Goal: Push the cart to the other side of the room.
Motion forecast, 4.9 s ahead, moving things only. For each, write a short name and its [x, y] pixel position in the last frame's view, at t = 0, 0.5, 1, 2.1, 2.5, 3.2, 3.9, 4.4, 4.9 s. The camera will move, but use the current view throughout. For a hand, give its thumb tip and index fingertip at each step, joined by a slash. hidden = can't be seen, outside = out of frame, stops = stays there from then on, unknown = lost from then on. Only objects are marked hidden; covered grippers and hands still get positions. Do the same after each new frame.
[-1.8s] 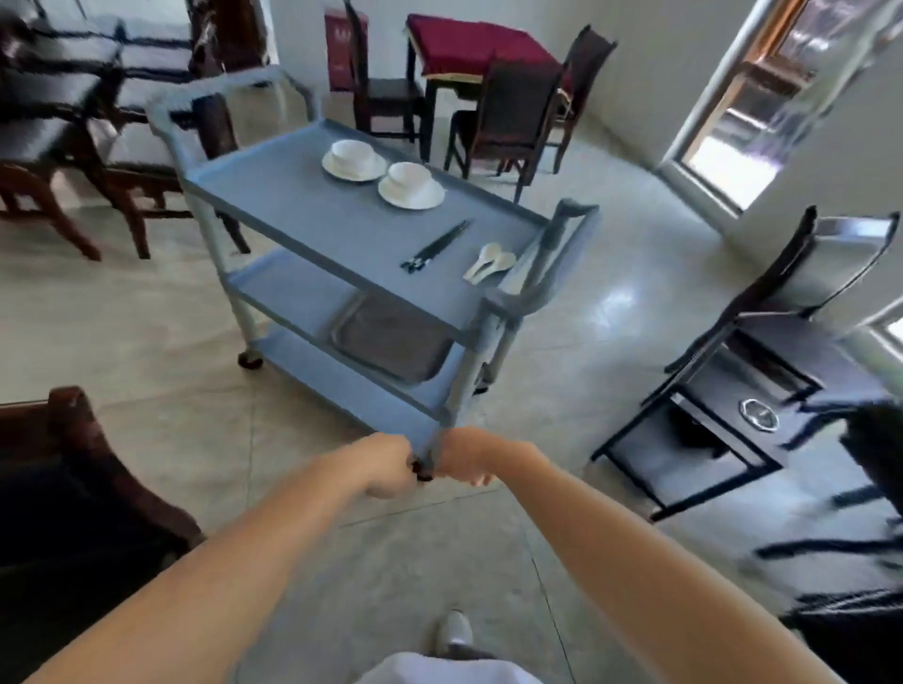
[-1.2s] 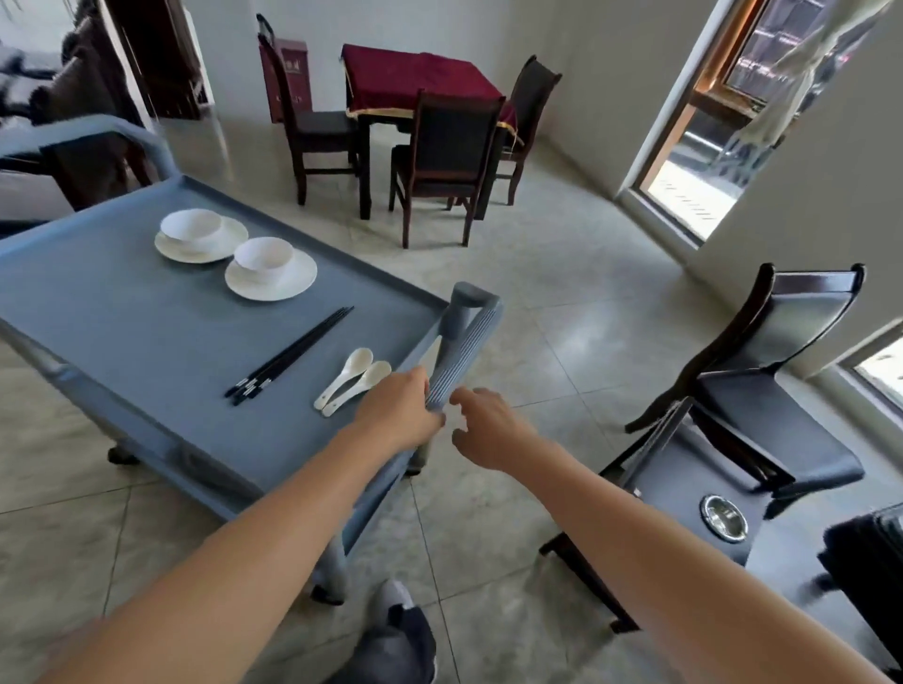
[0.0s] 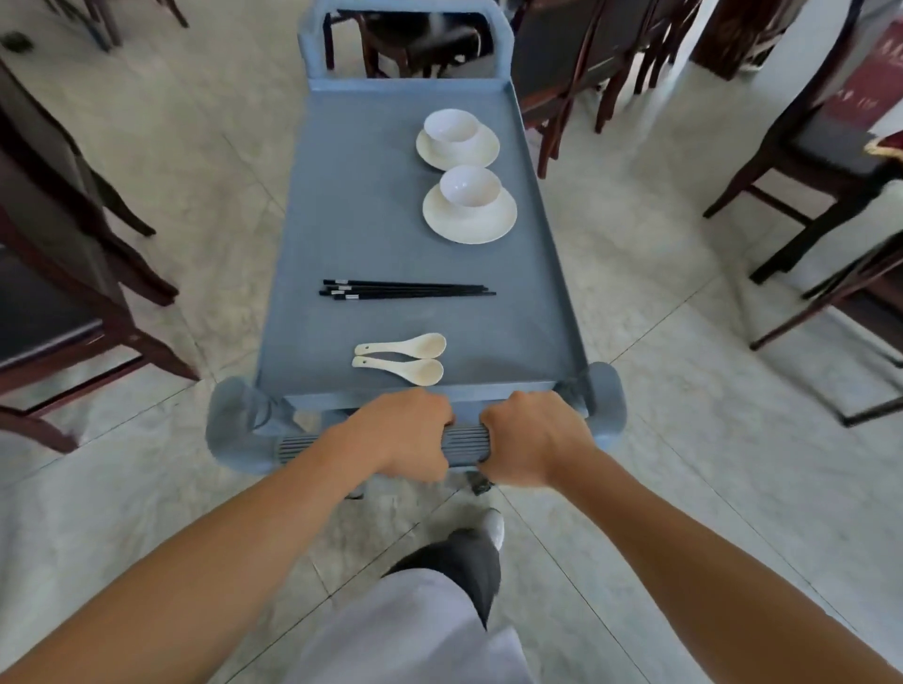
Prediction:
blue-gray service cart: [416, 247] [545, 200] [678, 180] [641, 104] [539, 54] outside outside outside outside
left hand: [431, 460]/[430, 451] [603, 383]/[600, 377] [716, 319]/[714, 311] [674, 218]/[665, 221] [593, 146]/[586, 146] [451, 60]/[443, 59] outside outside outside
right hand: [492, 453]/[510, 447] [644, 372]/[654, 364] [747, 302]/[753, 289] [723, 175]/[728, 165] [636, 112]/[640, 105] [501, 35]/[496, 33] outside outside outside

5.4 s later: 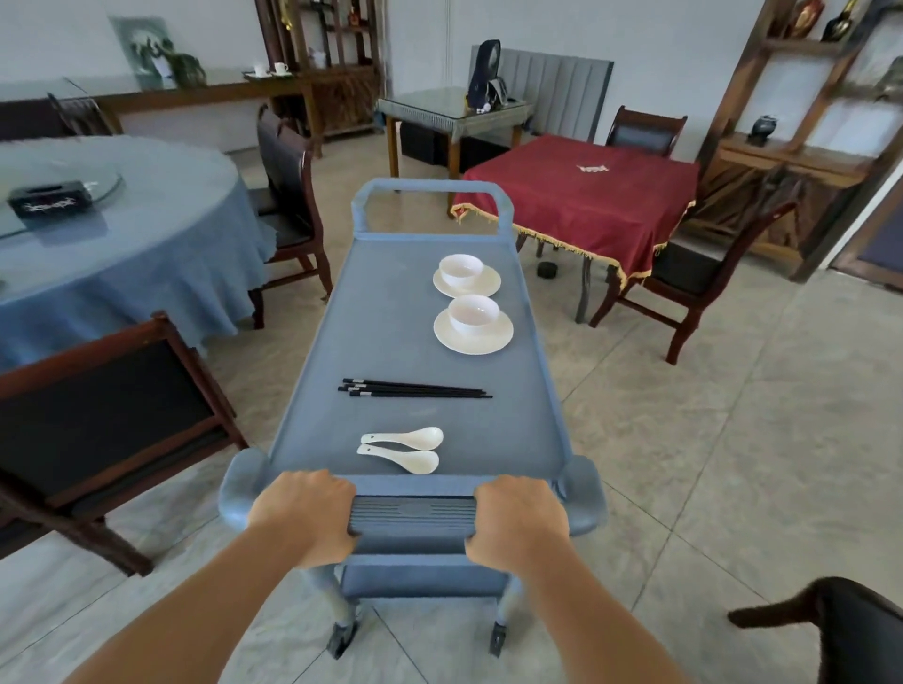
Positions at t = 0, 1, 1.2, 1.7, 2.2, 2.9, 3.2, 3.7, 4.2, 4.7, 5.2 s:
blue-gray service cart: [423, 350] [461, 203] [470, 186] [468, 157] [451, 134] [438, 113] [431, 110] [410, 98] [391, 89] [375, 79] [357, 73]
left hand: [349, 528]/[333, 519] [454, 290]/[441, 289] [458, 267]/[446, 265] [463, 223]/[454, 224] [460, 185]/[453, 185] [435, 161]/[428, 162] [423, 154]/[417, 156] [404, 137]/[398, 137] [391, 125]/[386, 122] [376, 111]/[372, 110] [361, 102]/[357, 102]
right hand: [480, 533]/[492, 524] [518, 284]/[524, 280] [519, 261]/[524, 255] [514, 219]/[518, 214] [498, 183]/[500, 181] [469, 158]/[474, 153] [457, 152]/[461, 147] [435, 137]/[439, 132] [419, 124]/[422, 123] [401, 109]/[403, 109] [384, 100]/[386, 99]

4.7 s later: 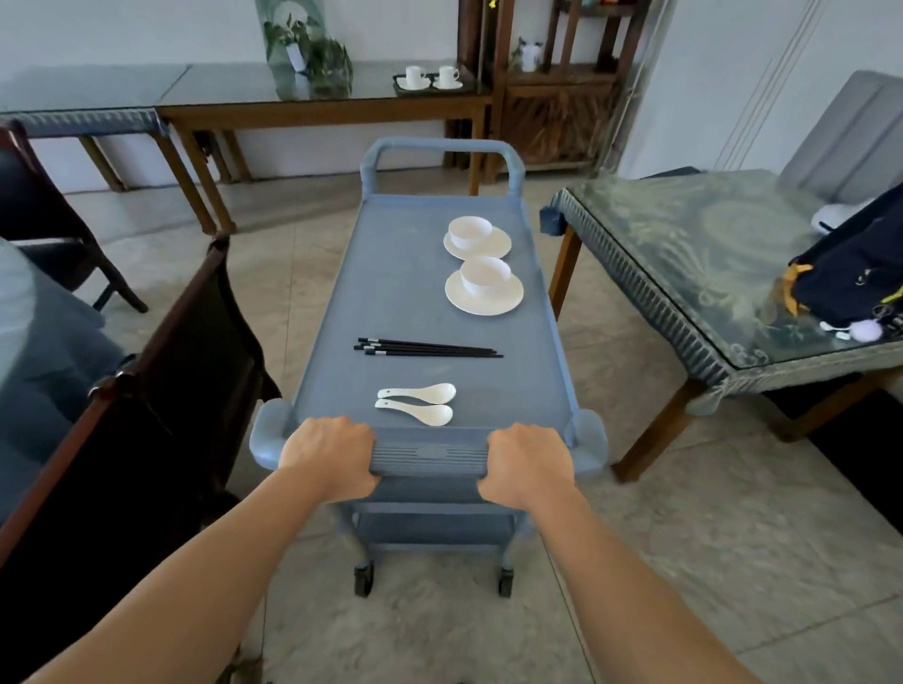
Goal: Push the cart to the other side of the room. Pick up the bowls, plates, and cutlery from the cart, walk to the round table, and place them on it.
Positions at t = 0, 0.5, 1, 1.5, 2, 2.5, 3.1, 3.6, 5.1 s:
blue-gray service cart: [437, 310] [438, 227] [436, 173] [427, 147] [402, 134] [358, 119] [333, 104] [336, 96] [295, 138]
left hand: [371, 469]/[355, 460] [407, 322]/[395, 318] [420, 241]/[410, 240] [436, 203]/[426, 203] [438, 177]/[429, 177] [410, 147]/[402, 152] [380, 132]/[373, 138] [382, 126]/[376, 126] [263, 139]/[264, 144]
right hand: [488, 475]/[502, 466] [492, 323]/[501, 316] [485, 240]/[492, 235] [485, 198]/[489, 193] [479, 166]/[480, 165] [440, 138]/[438, 138] [407, 123]/[404, 119] [404, 113]/[401, 114] [303, 157]/[308, 160]

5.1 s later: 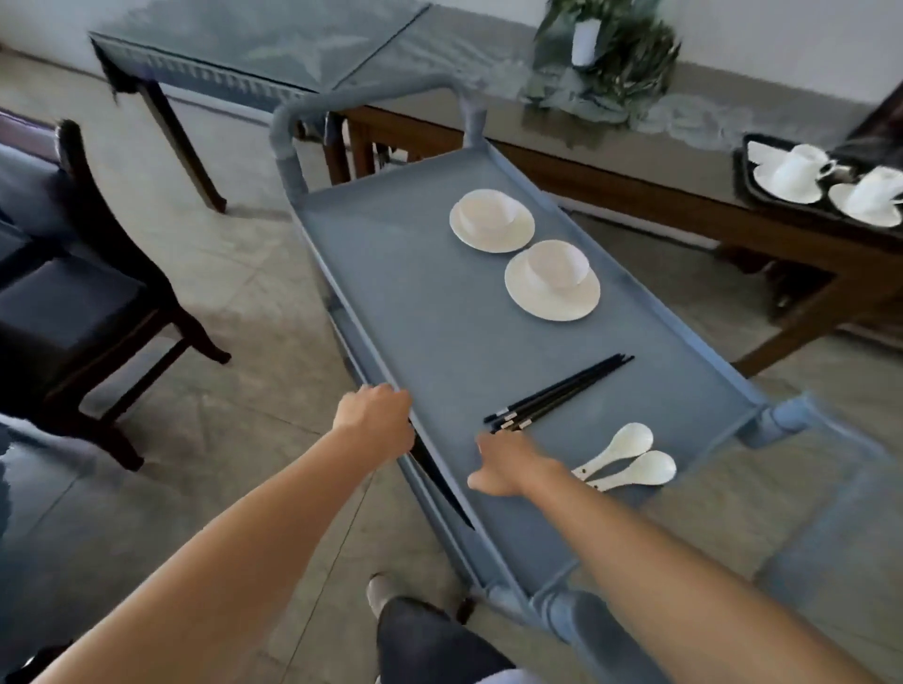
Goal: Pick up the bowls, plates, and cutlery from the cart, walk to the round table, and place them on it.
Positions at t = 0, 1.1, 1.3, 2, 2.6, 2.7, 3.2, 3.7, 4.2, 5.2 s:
blue-gray service cart: [494, 331] [469, 311] stops
white plate: [492, 224] [492, 224] [494, 234] [487, 236] [462, 250] [461, 251] [459, 254] [460, 253] [434, 253] [237, 381]
small white bowl: [488, 213] [488, 213] [491, 219] [479, 223] [452, 248] [452, 251] [450, 253] [449, 248] [426, 253] [226, 376]
white soup spoon: [618, 448] [618, 448] [618, 448] [623, 443] [569, 400] [574, 402] [565, 395] [574, 378] [486, 282] [176, 465]
pair of black chopsticks: [560, 391] [560, 391] [560, 391] [560, 391] [560, 391] [560, 391] [553, 397] [544, 365] [460, 267] [145, 418]
pair of black chopsticks: hidden hidden hidden hidden hidden hidden [558, 417] [548, 390] [542, 382] [542, 382]
left hand: [397, 417]/[400, 415] [463, 202]/[451, 191] [472, 209]/[468, 208] [457, 231]/[465, 231] [442, 265]/[446, 250] [441, 269]/[445, 253] [442, 272]/[443, 256] [440, 269]/[442, 255] [413, 247]/[422, 246] [231, 344]/[256, 383]
right hand: [477, 474]/[487, 457] [480, 432]/[473, 441] [463, 429]/[478, 444] [581, 435]/[595, 452] [551, 392]/[561, 413] [551, 400]/[557, 415] [546, 406]/[557, 414] [530, 364]/[539, 371] [444, 239]/[458, 258] [177, 387]/[182, 420]

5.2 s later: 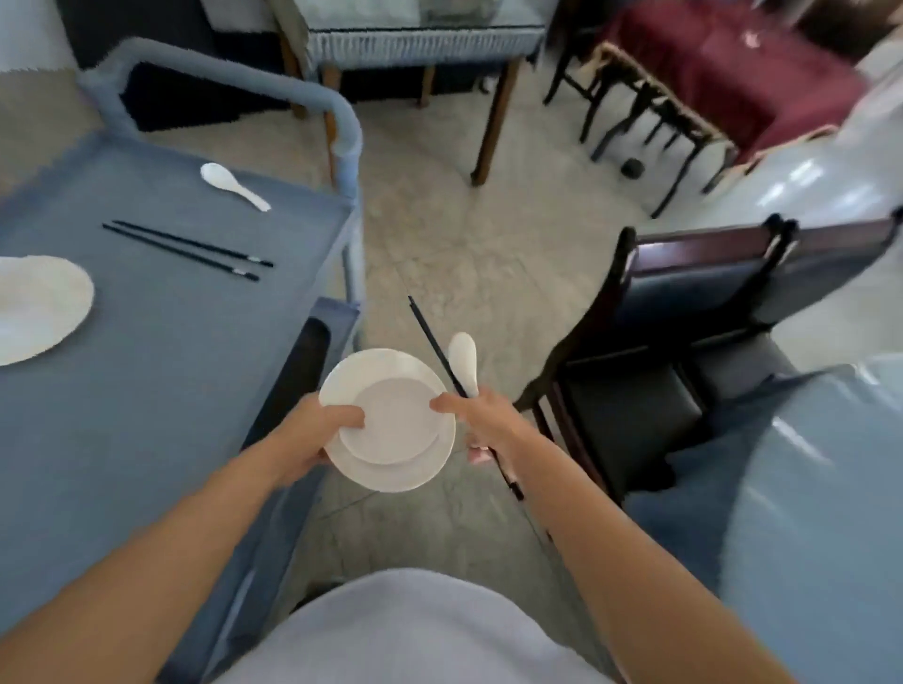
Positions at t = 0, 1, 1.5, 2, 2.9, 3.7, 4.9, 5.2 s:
white plate: [387, 420] [735, 449] [829, 513] [885, 460] [889, 432] [902, 429] stops
small white bowl: [391, 420] [747, 459] [832, 529] [882, 472] [894, 438] outside stops
white soup spoon: [464, 367] [838, 491] outside outside outside outside outside outside
pair of black chopsticks: [464, 396] [805, 498] [885, 580] outside outside outside outside outside
left hand: [366, 421]/[375, 400] [758, 425]/[744, 429] [867, 495]/[830, 484] [882, 446]/[873, 428] [890, 414]/[883, 406] outside outside [870, 384]/[859, 395]
right hand: [430, 408]/[444, 410] [759, 494]/[759, 493] [835, 556]/[840, 556] [896, 492]/outside outside outside outside outside

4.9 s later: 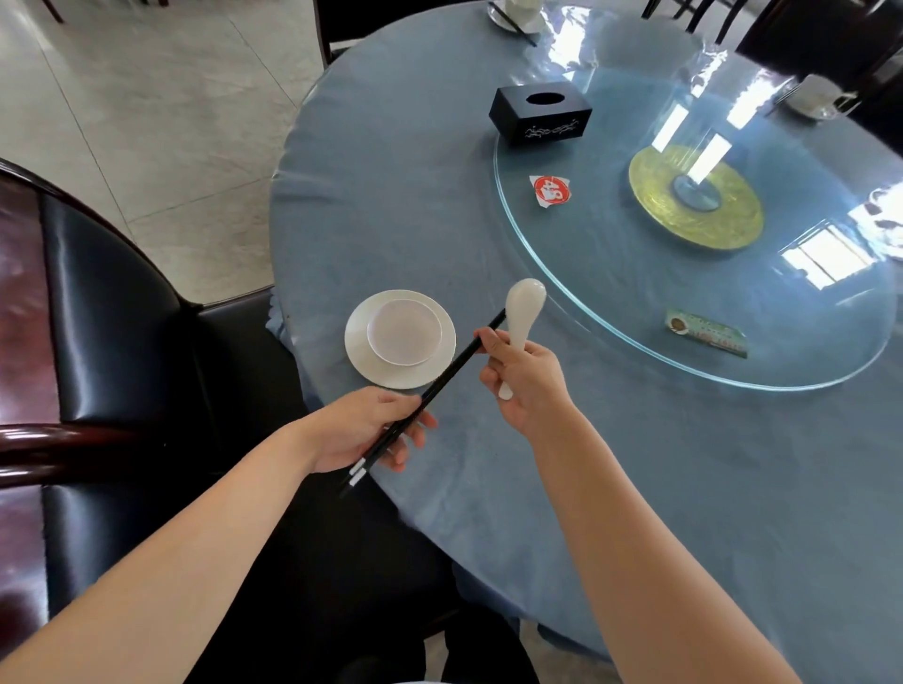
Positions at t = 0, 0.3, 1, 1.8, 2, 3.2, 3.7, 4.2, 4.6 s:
white soup spoon: [519, 319] [545, 325] [521, 343] [510, 348] [510, 354] [414, 317] [398, 296] [395, 315] [397, 314]
pair of black chopsticks: [427, 396] [437, 375] [426, 371] [425, 354] [426, 359] [413, 351] stops
left hand: [422, 398]/[435, 429] [365, 419]/[375, 420] [339, 418]/[347, 413] [343, 374]/[347, 369] [344, 380]/[347, 375] [342, 340]/[334, 332] [368, 326]/[353, 316] [369, 331]/[374, 318] [371, 333]/[375, 317]
right hand: [476, 337]/[477, 342] [499, 332]/[503, 341] [480, 345]/[486, 355] [470, 350]/[477, 357] [470, 355]/[477, 363] [432, 331]/[423, 332] [397, 274]/[409, 282] [390, 289]/[397, 286] [386, 288]/[390, 284]

